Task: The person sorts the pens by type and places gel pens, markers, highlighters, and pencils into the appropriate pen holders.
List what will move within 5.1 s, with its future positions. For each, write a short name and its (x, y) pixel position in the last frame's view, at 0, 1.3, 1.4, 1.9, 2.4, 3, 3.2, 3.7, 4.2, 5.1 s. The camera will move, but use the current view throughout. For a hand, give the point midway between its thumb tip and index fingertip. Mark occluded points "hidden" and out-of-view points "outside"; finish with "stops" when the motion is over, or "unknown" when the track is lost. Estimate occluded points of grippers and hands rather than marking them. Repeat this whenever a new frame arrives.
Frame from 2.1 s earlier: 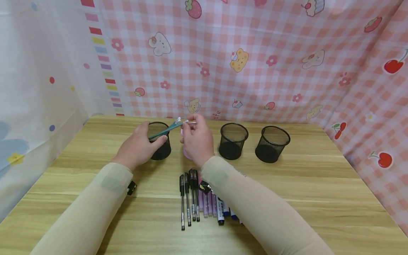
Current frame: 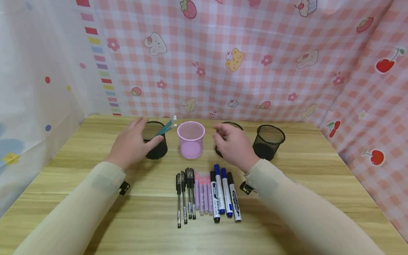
black-capped white marker: (234, 197) (234, 197) (234, 197) (234, 197) (236, 198) (237, 197) (238, 197) (239, 195) (239, 186) (231, 162)
left hand: (157, 127) (203, 138) (202, 137) (200, 132) (199, 130) stops
right hand: (211, 130) (228, 175) (228, 176) (228, 178) (228, 179) (228, 179) (228, 179) (230, 176) (232, 165) (234, 144)

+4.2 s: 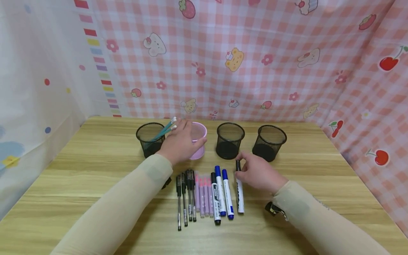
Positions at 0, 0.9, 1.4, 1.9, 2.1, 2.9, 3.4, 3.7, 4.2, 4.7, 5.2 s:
black-capped white marker: (240, 187) (231, 163) (232, 145) (229, 131) (227, 127) (218, 127) (214, 128) (212, 130) (206, 132) (201, 134) (201, 133)
right hand: (232, 166) (234, 144) (240, 132) (240, 122) (238, 120) (229, 120) (224, 121) (221, 122) (218, 126) (212, 129) (211, 129)

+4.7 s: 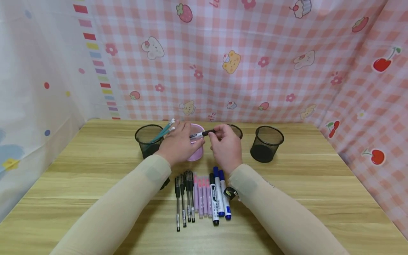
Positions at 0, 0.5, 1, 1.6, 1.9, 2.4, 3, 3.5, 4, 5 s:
black-capped white marker: (200, 135) (199, 134) (188, 133) stops
blue-capped white marker: (225, 196) (225, 196) (225, 196) (225, 196) (225, 196) (228, 195) (229, 194) (228, 182) (219, 152) (213, 126)
right hand: (210, 130) (209, 130) (206, 130) (208, 138) (215, 161) (218, 177) (218, 177) (220, 163) (222, 137) (224, 115)

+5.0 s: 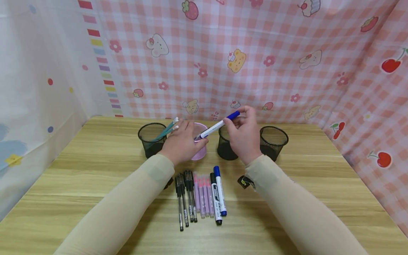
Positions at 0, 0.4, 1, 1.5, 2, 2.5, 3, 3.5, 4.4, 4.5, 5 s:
blue-capped white marker: (217, 125) (213, 127) (206, 130) (202, 132) stops
right hand: (228, 115) (221, 118) (214, 121) (209, 123) (206, 125) (204, 124) (209, 138) (214, 173) (214, 177) stops

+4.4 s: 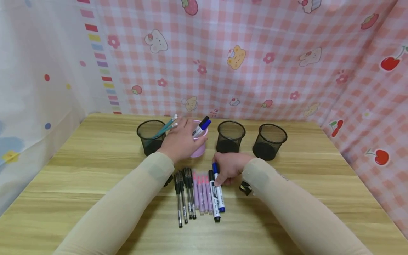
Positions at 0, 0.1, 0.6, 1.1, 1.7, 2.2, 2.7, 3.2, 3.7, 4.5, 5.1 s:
blue-capped white marker: (219, 188) (219, 188) (218, 187) (219, 188) (221, 185) (220, 179) (215, 165) (213, 147) (217, 132) (218, 124) (213, 125)
right hand: (213, 174) (213, 174) (212, 174) (213, 174) (214, 170) (214, 160) (215, 147) (218, 132) (225, 121) (230, 115) (222, 118)

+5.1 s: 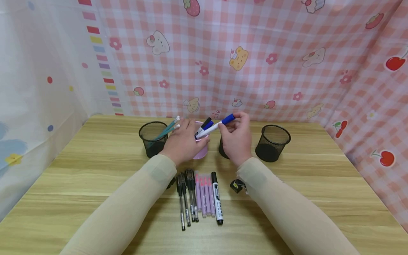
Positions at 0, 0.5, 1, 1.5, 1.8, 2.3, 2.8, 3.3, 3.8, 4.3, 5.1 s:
blue-capped white marker: (215, 127) (209, 130) (204, 133) stops
black-capped white marker: (217, 198) (217, 198) (217, 198) (217, 198) (217, 198) (217, 198) (217, 198) (217, 197) (219, 197) (221, 196) (222, 187)
right hand: (224, 119) (216, 123) (210, 125) (208, 123) (210, 122) (214, 147) (212, 177) (211, 180) (212, 180) (212, 179) (214, 169)

